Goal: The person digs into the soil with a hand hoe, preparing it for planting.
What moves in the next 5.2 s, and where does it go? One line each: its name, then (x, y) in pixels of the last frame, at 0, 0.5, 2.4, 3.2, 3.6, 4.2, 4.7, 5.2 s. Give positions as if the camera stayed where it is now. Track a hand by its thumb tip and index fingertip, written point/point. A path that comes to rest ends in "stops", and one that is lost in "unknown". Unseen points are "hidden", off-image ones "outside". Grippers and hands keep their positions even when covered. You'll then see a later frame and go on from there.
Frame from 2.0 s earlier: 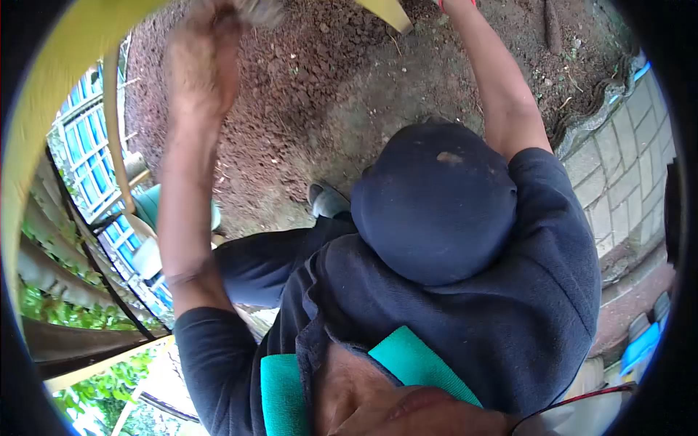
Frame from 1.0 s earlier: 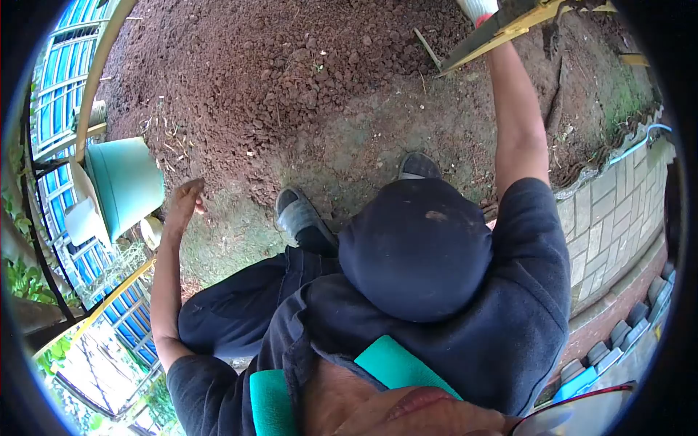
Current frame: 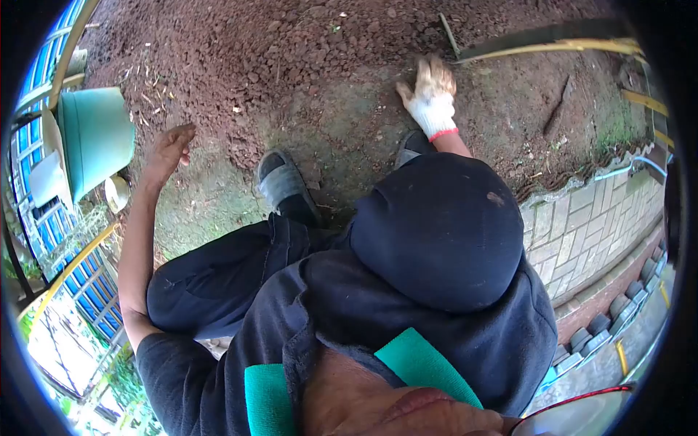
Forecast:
left hand: (191, 132)/(194, 127) (192, 144)/(196, 139) (199, 129)/(205, 124) (206, 108)/(212, 110) (219, 67)/(230, 66) (216, 107)/(223, 104) (201, 117)/(211, 114) (173, 123)/(178, 115)
right hand: (407, 77)/(429, 54) (360, 5)/outside outside outside outside (264, 62)/(262, 54) (217, 63)/(219, 59) (166, 121)/(170, 124)

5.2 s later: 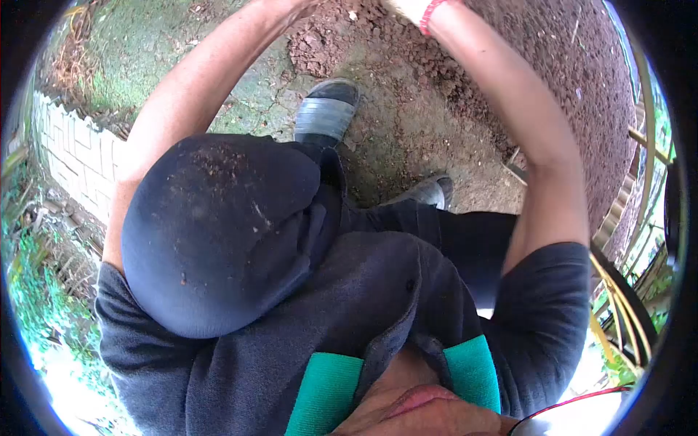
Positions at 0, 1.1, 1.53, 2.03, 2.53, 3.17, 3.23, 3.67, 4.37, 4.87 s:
left hand: outside (119, 52)/(119, 53) (181, 51)/(184, 54) (237, 6)/(238, 2) (239, 18)/(241, 17) (236, 18)/(234, 21) (244, 16)/(243, 17) (216, 27)/(218, 25) (232, 13)/(233, 11) (545, 53)/(541, 41)
right hand: outside (317, 60)/(305, 43) (431, 37)/(425, 27) (393, 38)/(390, 28) (420, 69)/(416, 53) (478, 63)/(488, 41) (470, 58)/(477, 33) (569, 84)/(579, 91) (545, 92)/(554, 78) (528, 157)/(529, 145)

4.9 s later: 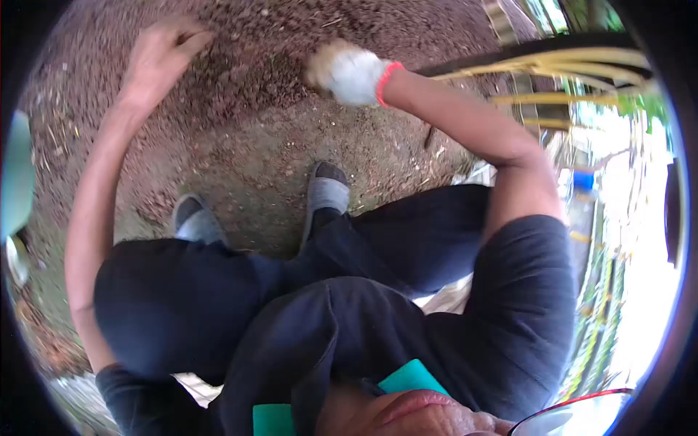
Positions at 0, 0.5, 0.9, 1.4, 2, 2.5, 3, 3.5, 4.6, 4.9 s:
small rusty hand hoe: (430, 135) (430, 135) (446, 121) (462, 171) (441, 179) (380, 128) stops
left hand: (202, 34)/(197, 28) (447, 57)/(436, 24) (482, 72)/(481, 63) (476, 66)/(468, 70) (465, 62)/(458, 66) (474, 64)/(468, 61) (477, 66)/(470, 54) (483, 71)/(472, 44) (486, 68)/(472, 39) (481, 69)/(476, 46)
right hand: (329, 83)/(320, 74) (462, 147)/(464, 145) (437, 137)/(444, 140) (454, 191)/(452, 184) (435, 197)/(431, 201) (417, 157)/(434, 155) (444, 147)/(456, 164) (433, 125)/(442, 122) (458, 119)/(460, 118) (441, 150)/(445, 156)

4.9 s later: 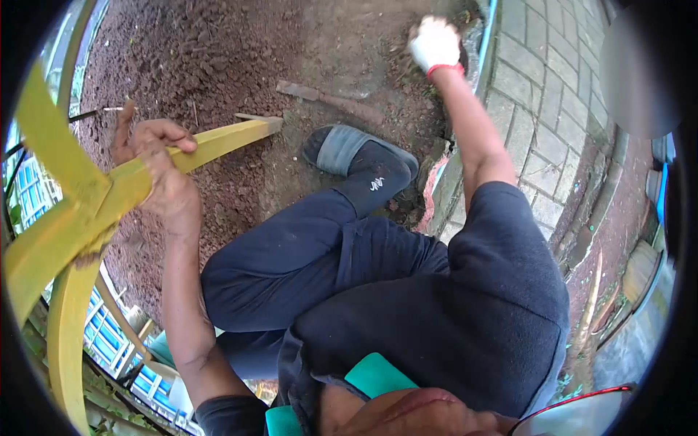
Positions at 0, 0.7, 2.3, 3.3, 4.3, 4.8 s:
left hand: (154, 125)/(135, 107) (156, 124)/(163, 109) (158, 126)/(142, 102) (159, 122)/(161, 108) (156, 121)/(175, 113) (157, 122)/(147, 97)
right hand: (413, 28)/(429, 24) (372, 87)/(385, 52) (550, 83)/(535, 78) (394, 142)/(402, 139) (414, 62)/(429, 56) (409, 79)/(416, 76)

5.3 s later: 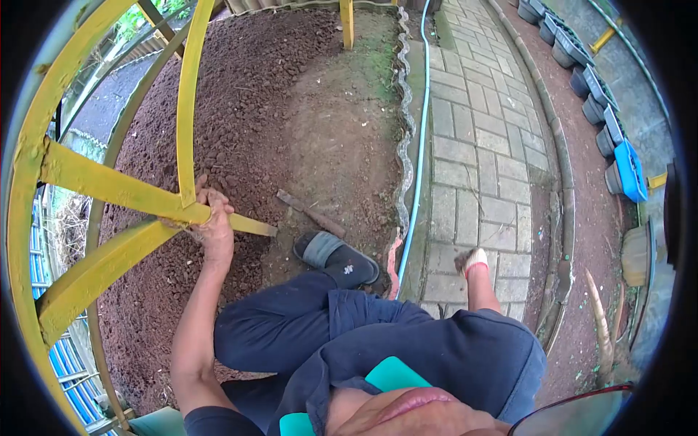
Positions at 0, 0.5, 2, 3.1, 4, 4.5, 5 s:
left hand: (212, 191)/(204, 177) (214, 194)/(213, 179) (188, 341)/(187, 339) (206, 329)/(205, 321) (117, 267)/(107, 238) (104, 252)/(105, 242) (105, 241)/(106, 229)
right hand: (473, 231)/(466, 234) (399, 100)/(408, 99) (354, 195)/(377, 178) (364, 225)/(369, 226) (331, 222)/(339, 207) (327, 213)/(336, 210) (335, 229)/(337, 217)

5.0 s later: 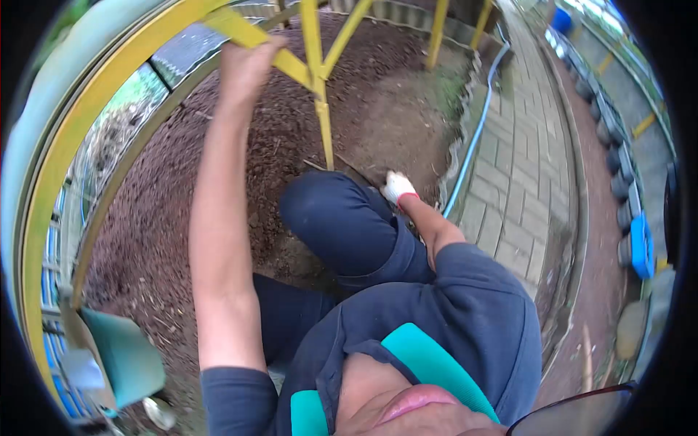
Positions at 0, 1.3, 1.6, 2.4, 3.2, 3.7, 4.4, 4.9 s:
small rusty hand hoe: (361, 172) (448, 130) (453, 131) (457, 106) (445, 81) (445, 75) hidden hidden
left hand: (285, 38)/(278, 41) (266, 43)/(267, 35) (244, 46)/(281, 29) (295, 17)/(315, 18) (232, 107)/(228, 104) (218, 99)/(224, 95) (241, 72)/(245, 71) (268, 73)/(276, 75)
right hand: (385, 187)/(389, 180) (450, 146)/(459, 147) (450, 145)/(460, 146) (461, 119)/(466, 127) (437, 96)/(448, 89) (447, 105)/(448, 92) (425, 123)/(418, 119) (362, 157)/(351, 160)

